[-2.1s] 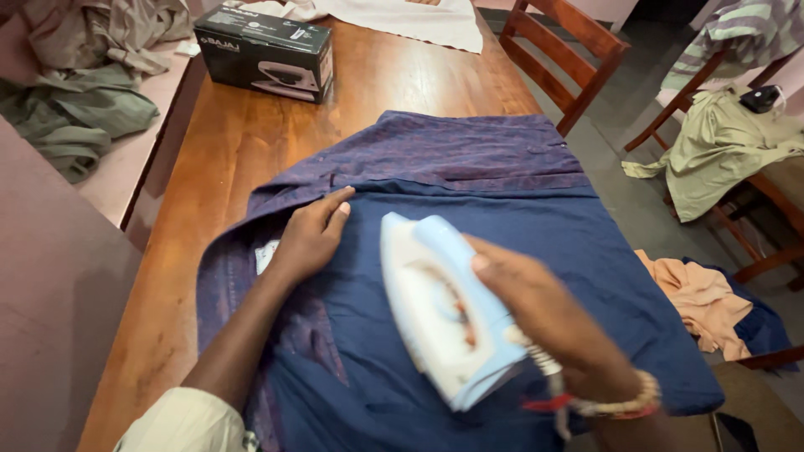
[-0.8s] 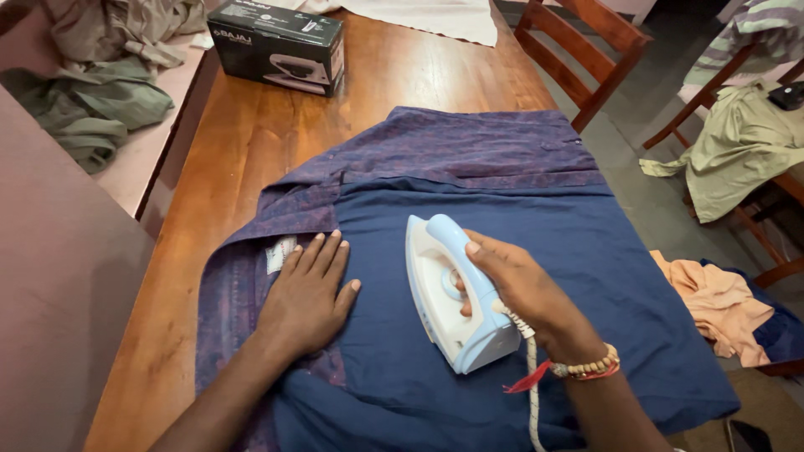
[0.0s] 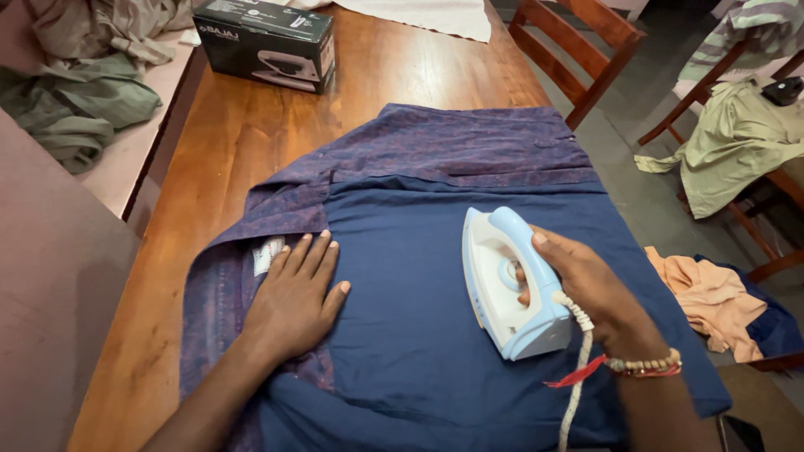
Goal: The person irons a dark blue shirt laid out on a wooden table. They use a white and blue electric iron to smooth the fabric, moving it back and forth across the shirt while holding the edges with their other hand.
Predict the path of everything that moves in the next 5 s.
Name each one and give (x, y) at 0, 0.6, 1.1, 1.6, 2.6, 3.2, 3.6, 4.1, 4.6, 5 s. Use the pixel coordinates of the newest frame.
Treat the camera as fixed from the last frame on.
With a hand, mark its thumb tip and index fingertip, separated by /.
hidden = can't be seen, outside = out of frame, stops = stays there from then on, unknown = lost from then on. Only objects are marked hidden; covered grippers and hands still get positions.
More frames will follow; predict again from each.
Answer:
white and blue electric iron: (513, 284) (550, 273) (576, 275) (600, 277) (664, 280) (418, 327) (371, 340) (378, 314) (415, 296) (454, 289)
left hand: (345, 285)/(331, 243) (343, 286)/(329, 243) (342, 286)/(328, 244) (343, 286)/(328, 243) (341, 283)/(326, 240) (301, 275)/(320, 245) (315, 271)/(312, 234) (307, 275)/(312, 237) (324, 278)/(315, 244) (324, 278)/(314, 243)
right hand: (538, 235)/(510, 231) (582, 230)/(555, 241) (607, 229)/(581, 248) (639, 235)/(613, 247) (719, 237)/(689, 246) (434, 283)/(409, 258) (368, 299)/(347, 273) (378, 266)/(358, 248) (421, 248)/(398, 238) (468, 241)/(443, 231)

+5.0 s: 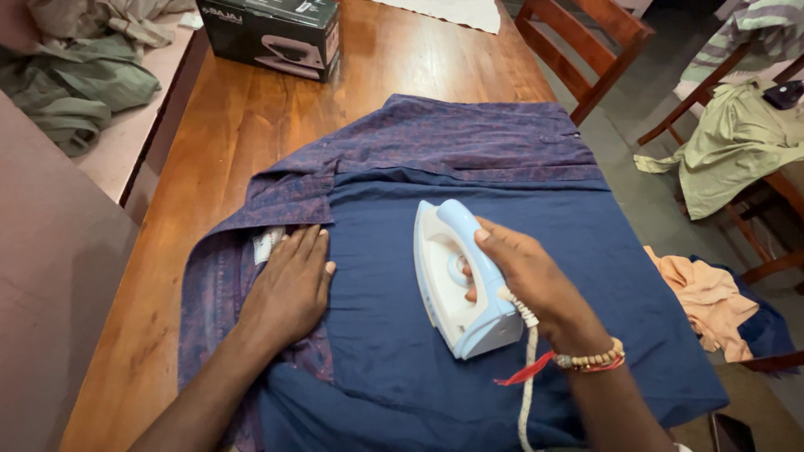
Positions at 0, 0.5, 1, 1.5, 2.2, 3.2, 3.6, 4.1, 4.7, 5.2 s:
white and blue electric iron: (464, 280) (507, 276) (545, 275) (590, 275) (628, 275) (684, 289) (520, 288) (375, 325) (362, 327) (394, 314)
left hand: (332, 265)/(322, 231) (331, 266)/(320, 232) (330, 267)/(320, 231) (330, 267)/(320, 232) (329, 265)/(319, 230) (328, 262)/(318, 227) (322, 259)/(320, 226) (308, 267)/(317, 248) (311, 283)/(302, 236) (319, 284)/(312, 245)
right hand: (480, 232)/(454, 222) (529, 230)/(503, 224) (577, 233)/(549, 227) (628, 234)/(602, 245) (667, 235)/(639, 246) (742, 247)/(712, 251) (566, 252)/(537, 227) (380, 284)/(361, 257) (357, 282)/(338, 258) (397, 269)/(379, 246)

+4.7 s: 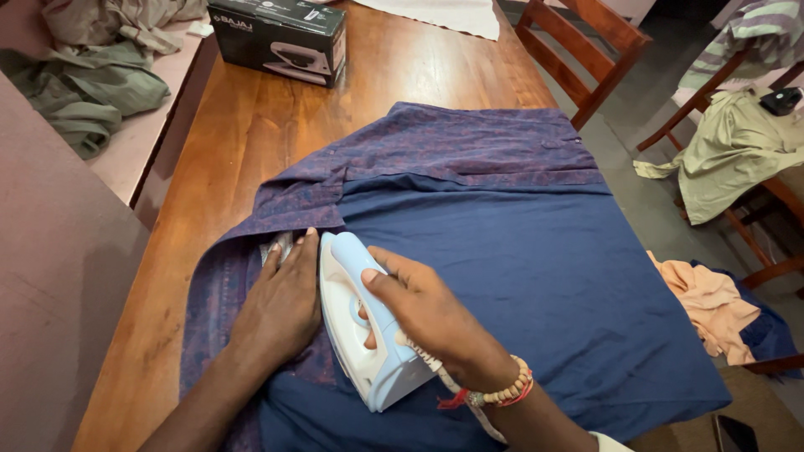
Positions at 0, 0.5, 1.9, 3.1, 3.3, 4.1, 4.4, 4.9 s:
white and blue electric iron: (367, 320) (398, 308) (525, 266) (623, 281) (634, 277) (670, 282) (622, 279) (416, 340)
left hand: (315, 278)/(307, 232) (324, 278)/(316, 241) (327, 282)/(307, 239) (324, 282)/(306, 239) (324, 282)/(306, 238) (323, 280)/(306, 236) (322, 279)/(305, 236) (313, 288)/(314, 274)
right hand: (362, 276)/(343, 252) (401, 263)/(383, 241) (552, 223)/(530, 206) (664, 243)/(643, 231) (675, 240)/(651, 228) (720, 244)/(695, 237) (656, 249)/(652, 232) (425, 311)/(397, 279)

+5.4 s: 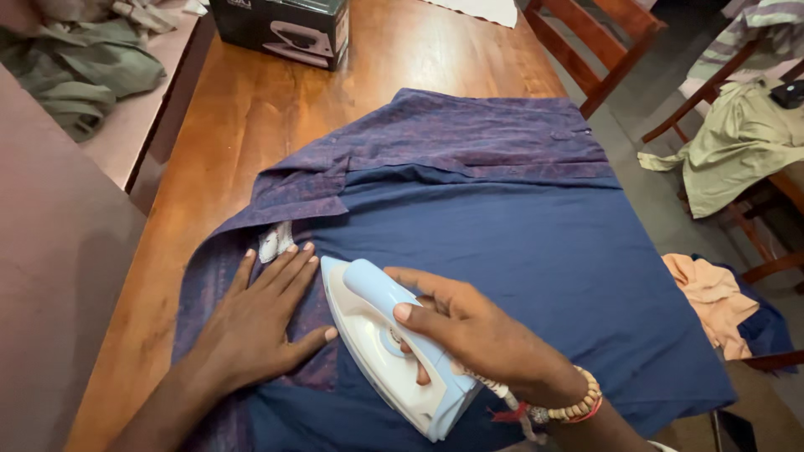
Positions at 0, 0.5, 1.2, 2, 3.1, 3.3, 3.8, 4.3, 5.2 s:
white and blue electric iron: (400, 345) (416, 342) (435, 314) (460, 366) (398, 296) (398, 277) (404, 259) (402, 259) (394, 263)
left hand: (330, 335)/(312, 254) (322, 378)/(312, 256) (308, 386)/(308, 258) (307, 386)/(306, 257) (306, 392)/(299, 256) (306, 391)/(301, 257) (313, 247)/(296, 253) (312, 185)/(312, 175) (312, 192)/(307, 194)
right hand: (398, 314)/(373, 285) (426, 315)/(395, 284) (445, 284)/(416, 255) (492, 365)/(440, 339) (397, 261)/(372, 239) (392, 237)/(368, 222) (401, 216)/(380, 199) (399, 215)/(375, 205) (397, 218)/(374, 203)

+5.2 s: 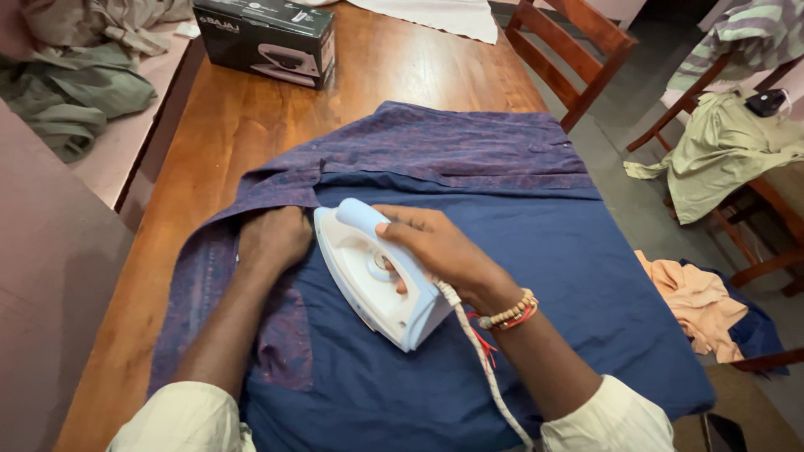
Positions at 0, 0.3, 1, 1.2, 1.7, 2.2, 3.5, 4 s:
white and blue electric iron: (379, 272) (370, 264) (442, 230) (445, 220) (457, 229) (509, 228) (624, 242) (652, 245)
dark blue shirt with purple patterned panels: (430, 276) (432, 281) (434, 279) (435, 279) (425, 280) (421, 277) (415, 275) (412, 271)
left hand: (303, 208)/(298, 210) (306, 209)/(301, 211) (305, 213)/(300, 207) (308, 212)/(304, 203) (307, 209)/(298, 190) (309, 207)/(295, 187) (303, 209)/(287, 184) (302, 210)/(284, 191)
right hand: (380, 229)/(360, 216) (365, 220)/(348, 212) (445, 187)/(428, 181) (447, 176)/(432, 174) (461, 185)/(446, 185) (522, 185)/(503, 190) (650, 204)/(639, 219) (683, 209)/(666, 220)

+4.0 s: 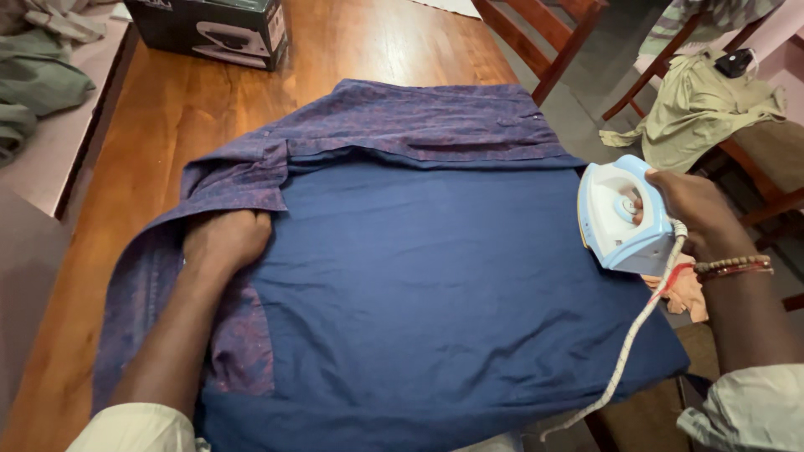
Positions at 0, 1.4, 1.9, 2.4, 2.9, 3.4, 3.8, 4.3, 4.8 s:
white and blue electric iron: (624, 215) (330, 347) (328, 351) (331, 350) (308, 375) (320, 369) (313, 364) (328, 392) (378, 340)
dark blue shirt with purple patterned panels: (386, 257) (405, 264) (393, 271) stops
left hand: (266, 201)/(246, 182) (283, 207)/(281, 196) (270, 224)/(285, 215) (258, 372)/(219, 277) (244, 410)/(217, 278) (210, 407)/(201, 295) (196, 420)/(200, 321) (194, 429)/(191, 316) (210, 398)/(201, 305)
right hand: (653, 177)/(637, 189) (327, 315)/(314, 280) (322, 312)/(309, 282) (327, 318)/(312, 285) (315, 352)/(296, 312) (315, 338)/(298, 303) (320, 345)/(294, 304) (338, 374)/(302, 339) (386, 305)/(356, 278)

